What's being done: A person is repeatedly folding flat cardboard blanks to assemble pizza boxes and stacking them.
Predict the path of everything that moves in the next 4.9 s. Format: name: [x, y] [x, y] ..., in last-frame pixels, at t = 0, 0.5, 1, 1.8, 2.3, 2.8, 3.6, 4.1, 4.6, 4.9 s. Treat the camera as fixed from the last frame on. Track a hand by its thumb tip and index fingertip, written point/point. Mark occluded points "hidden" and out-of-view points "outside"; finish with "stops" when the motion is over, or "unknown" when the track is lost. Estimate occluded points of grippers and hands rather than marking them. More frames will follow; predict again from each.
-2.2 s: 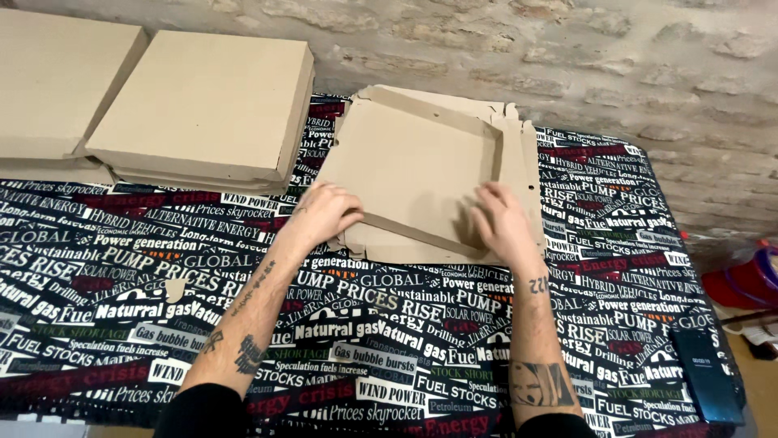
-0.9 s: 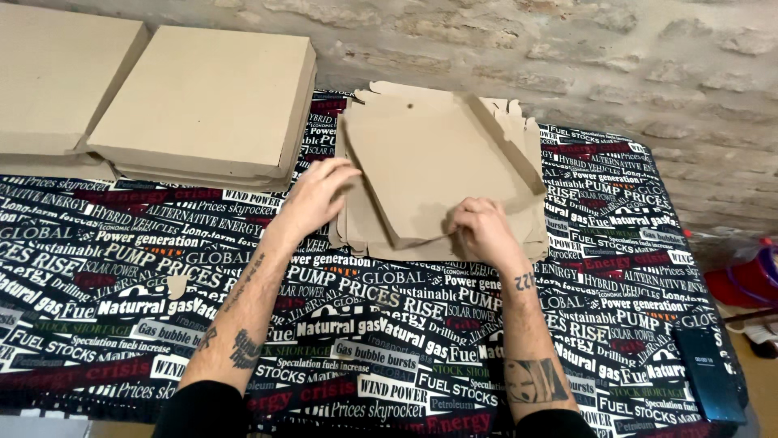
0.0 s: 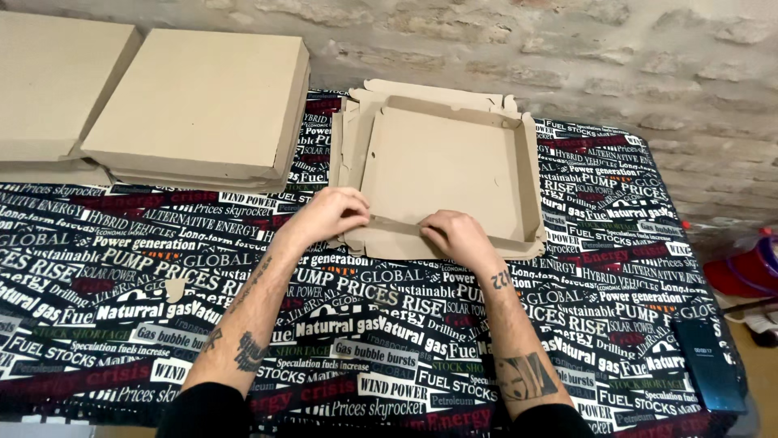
brown cardboard pizza box lid: [447, 170] [449, 169] [366, 117] [170, 91] stops
brown cardboard pizza box base: hidden hidden [440, 204] [430, 171] [436, 165] [435, 164] [409, 157] [425, 165] stops
left hand: [364, 224]/[365, 222] [377, 224]/[377, 213] [264, 174]/[271, 171] [67, 154]/[45, 102] [343, 243]/[347, 224] [367, 230]/[367, 225] [337, 212]/[336, 204] [333, 248]/[343, 227] [347, 229]/[352, 214] [339, 236]/[346, 213]
right hand: [422, 229]/[418, 229] [415, 230]/[411, 229] [481, 189]/[490, 165] [412, 268]/[413, 243] [430, 224]/[427, 223] [417, 229]/[412, 226] [499, 204]/[495, 186] [425, 226]/[416, 227] [427, 227]/[418, 222] [432, 224]/[422, 219]

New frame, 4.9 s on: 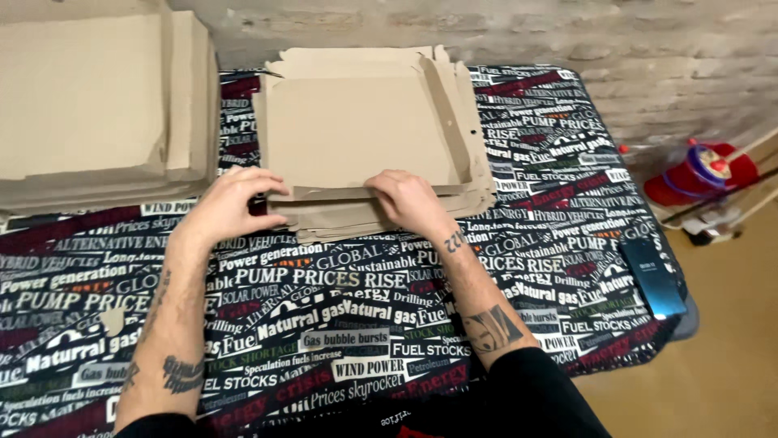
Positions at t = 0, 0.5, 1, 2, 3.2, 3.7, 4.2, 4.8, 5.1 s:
brown cardboard pizza box lid: [67, 103] [67, 103] [67, 103] [67, 103] [67, 103] [67, 103] outside [187, 134] [363, 132]
brown cardboard pizza box base: [361, 129] [361, 134] [349, 160] [368, 136] [370, 132] [370, 136] [368, 134] [377, 188] [377, 188]
left hand: [281, 224]/[284, 198] [302, 214]/[312, 203] [266, 207]/[274, 178] [308, 206]/[308, 202] [294, 209]/[294, 206] [309, 213]/[309, 209] [174, 149]/[156, 142] [81, 286]/[31, 262] [117, 185]/[118, 123]
right hand: [377, 193]/[366, 190] [372, 205]/[352, 203] [417, 201]/[412, 210] [367, 206]/[359, 205] [346, 205]/[346, 200] [344, 210]/[340, 209] [335, 214]/[328, 204] [418, 205]/[435, 150] [468, 190]/[476, 160]

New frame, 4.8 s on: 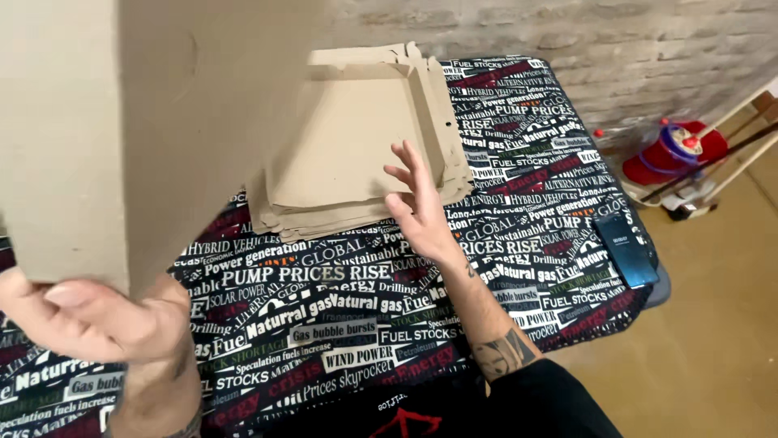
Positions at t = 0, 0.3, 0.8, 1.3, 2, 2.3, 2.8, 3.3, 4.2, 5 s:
brown cardboard pizza box lid: [152, 134] [275, 112] [359, 87] [342, 124] [333, 145] [339, 145] [337, 147] [339, 143] [343, 222] [332, 235]
left hand: [63, 290]/[12, 268] [92, 191]/[90, 133] [275, 122]/[262, 135] [286, 166]/[279, 189] [278, 200]/[267, 229] [283, 204]/[271, 232] [285, 205]/[275, 224] [279, 201]/[262, 207] [260, 316]/[253, 283] [234, 150]/[232, 136]
right hand: [391, 195]/[407, 142] [441, 178]/[449, 150] [454, 119]/[462, 124] [421, 131]/[440, 139] [430, 172]/[437, 182] [436, 175]/[442, 185] [439, 176]/[440, 188] [434, 172]/[440, 170] [438, 169]/[437, 154] [428, 131]/[429, 114]

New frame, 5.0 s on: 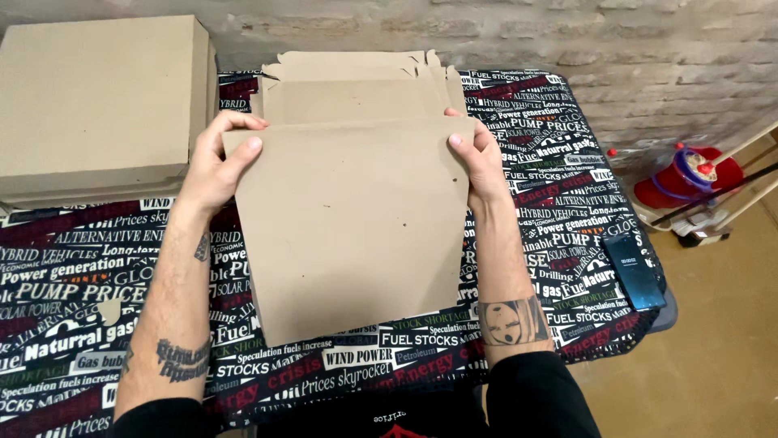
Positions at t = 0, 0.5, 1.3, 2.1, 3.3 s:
brown cardboard pizza box lid: [353, 225] [348, 231] [71, 124] outside outside
left hand: [260, 139]/[260, 126] [242, 132]/[243, 123] outside [51, 151]/[30, 133] [354, 243]/[324, 186]
right hand: [448, 134]/[450, 118] [435, 154]/[445, 126] [426, 177]/[415, 165] [419, 207]/[413, 199] [401, 208]/[408, 178]

